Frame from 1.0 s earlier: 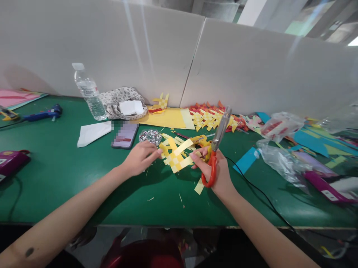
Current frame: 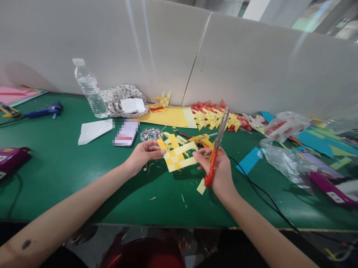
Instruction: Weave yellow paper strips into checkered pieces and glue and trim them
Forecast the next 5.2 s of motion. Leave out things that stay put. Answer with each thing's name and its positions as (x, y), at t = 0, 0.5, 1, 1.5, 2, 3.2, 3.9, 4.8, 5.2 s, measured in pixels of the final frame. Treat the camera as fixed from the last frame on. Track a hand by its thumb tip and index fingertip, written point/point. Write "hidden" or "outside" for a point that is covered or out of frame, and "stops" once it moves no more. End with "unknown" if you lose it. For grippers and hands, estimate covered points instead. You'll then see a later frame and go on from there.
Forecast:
red-handled scissors: (216, 146) (193, 153) (193, 154) (191, 155) (190, 158) (199, 153) (189, 155) stops
yellow woven checkered paper piece: (176, 156) (181, 150) (183, 150) (181, 152) (179, 155) (171, 151) (171, 149) (169, 149) (172, 150)
left hand: (165, 152)/(162, 147) (177, 142)/(174, 140) (181, 141)/(179, 142) (180, 144)/(178, 144) (178, 145)/(176, 145) (166, 137)/(163, 140) (171, 143)/(168, 140) (171, 143)/(165, 142) (172, 144)/(168, 143)
right hand: (195, 153)/(206, 154) (186, 161)/(198, 154) (185, 161)/(196, 155) (183, 163)/(195, 162) (182, 163)/(196, 168) (189, 156)/(200, 161) (183, 160)/(194, 160) (182, 163)/(192, 160) (185, 163)/(195, 160)

